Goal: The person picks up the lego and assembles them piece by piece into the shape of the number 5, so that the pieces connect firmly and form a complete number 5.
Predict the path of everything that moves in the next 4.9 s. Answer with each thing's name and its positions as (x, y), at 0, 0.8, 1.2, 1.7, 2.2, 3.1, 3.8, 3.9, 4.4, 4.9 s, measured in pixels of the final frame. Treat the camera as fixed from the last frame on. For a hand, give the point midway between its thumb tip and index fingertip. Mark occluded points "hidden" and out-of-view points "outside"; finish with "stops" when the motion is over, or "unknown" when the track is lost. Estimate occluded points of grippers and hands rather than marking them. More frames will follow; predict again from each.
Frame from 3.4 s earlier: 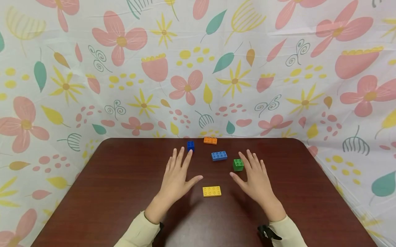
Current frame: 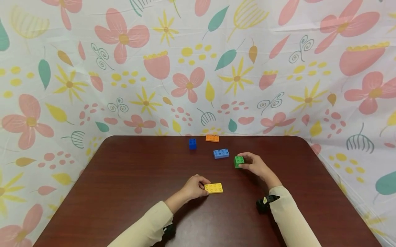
flat yellow lego plate: (213, 188) (212, 184) (207, 181) (205, 179) (203, 179) stops
green square lego brick: (239, 162) (238, 161) (234, 161) (228, 163) (222, 164) (210, 172) (208, 174) stops
left hand: (215, 190) (214, 185) (210, 182) (207, 180) stops
right hand: (245, 160) (243, 160) (240, 160) (234, 161) (228, 162) (215, 171) (214, 174) stops

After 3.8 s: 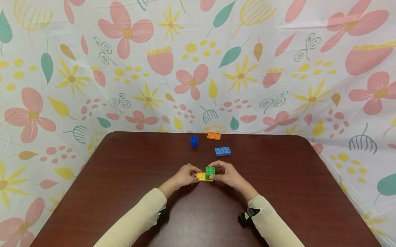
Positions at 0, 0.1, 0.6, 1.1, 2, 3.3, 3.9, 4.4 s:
left hand: (208, 177) (208, 177) (207, 177) (207, 177) (208, 177) (207, 177) (207, 174) (209, 161)

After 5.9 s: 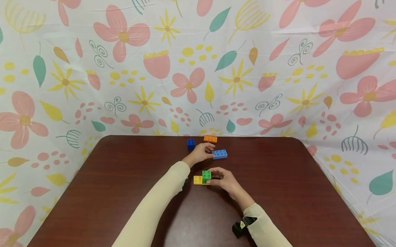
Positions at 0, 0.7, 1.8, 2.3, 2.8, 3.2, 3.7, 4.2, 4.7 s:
light blue long lego brick: (220, 154) (219, 154) (215, 149) (212, 149) (211, 149) (209, 149) (205, 149) (202, 153) (201, 161)
left hand: (221, 152) (223, 152) (219, 147) (217, 148) (216, 148) (213, 149) (210, 151) (208, 155) (207, 163)

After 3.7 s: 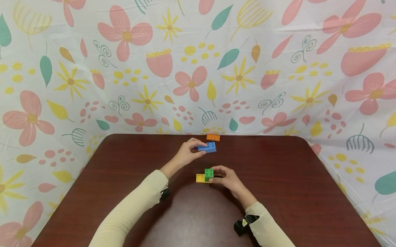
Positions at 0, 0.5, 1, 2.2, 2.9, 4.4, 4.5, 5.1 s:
light blue long lego brick: (207, 148) (204, 151) (203, 159) (203, 170) stops
left hand: (213, 149) (210, 154) (209, 161) (210, 172) (212, 174) stops

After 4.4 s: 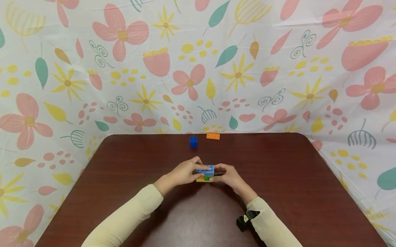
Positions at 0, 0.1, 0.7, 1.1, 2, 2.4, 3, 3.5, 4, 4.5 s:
left hand: (214, 172) (214, 173) (213, 173) (213, 173) (213, 173) (213, 173) (213, 173) (213, 172) (207, 157) (203, 145)

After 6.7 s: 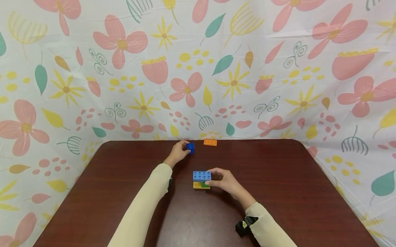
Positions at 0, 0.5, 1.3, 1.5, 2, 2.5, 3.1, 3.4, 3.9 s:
dark blue square lego brick: (191, 148) (189, 147) (188, 143) (189, 143) (188, 144) (191, 148) (192, 152) (192, 154) (193, 160)
left hand: (196, 146) (195, 145) (194, 142) (194, 142) (194, 142) (196, 146) (198, 150) (198, 154) (198, 159)

